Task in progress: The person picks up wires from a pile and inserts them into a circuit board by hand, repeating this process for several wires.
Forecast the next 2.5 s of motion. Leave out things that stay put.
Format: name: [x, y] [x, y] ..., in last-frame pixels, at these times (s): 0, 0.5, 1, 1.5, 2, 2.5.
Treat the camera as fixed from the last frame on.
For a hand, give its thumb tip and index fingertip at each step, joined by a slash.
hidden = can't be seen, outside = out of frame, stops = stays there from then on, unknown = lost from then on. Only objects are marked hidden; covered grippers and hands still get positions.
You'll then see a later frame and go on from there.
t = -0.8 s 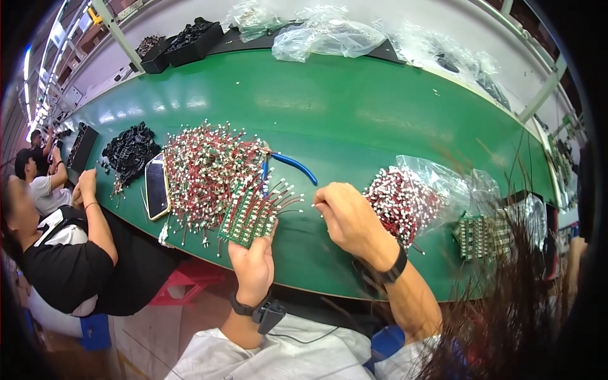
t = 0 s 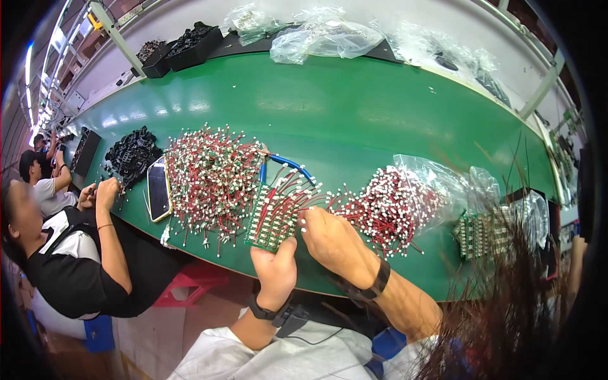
green circuit board with red wires: [274, 219] [279, 220] [276, 221] [280, 221] [261, 218] [248, 219]
red wire with white connectors: [302, 224] [308, 226] [305, 226] [309, 234] hidden hidden
left hand: [293, 235]/[284, 216] [295, 235]/[292, 216] [294, 242]/[280, 213] [292, 240]/[281, 206] [277, 233]/[273, 213] [264, 238]/[253, 211]
right hand: [304, 226]/[307, 220] [307, 228]/[307, 223] [305, 230]/[305, 219] [306, 234]/[308, 229] [324, 204]/[324, 195] [329, 220]/[330, 211]

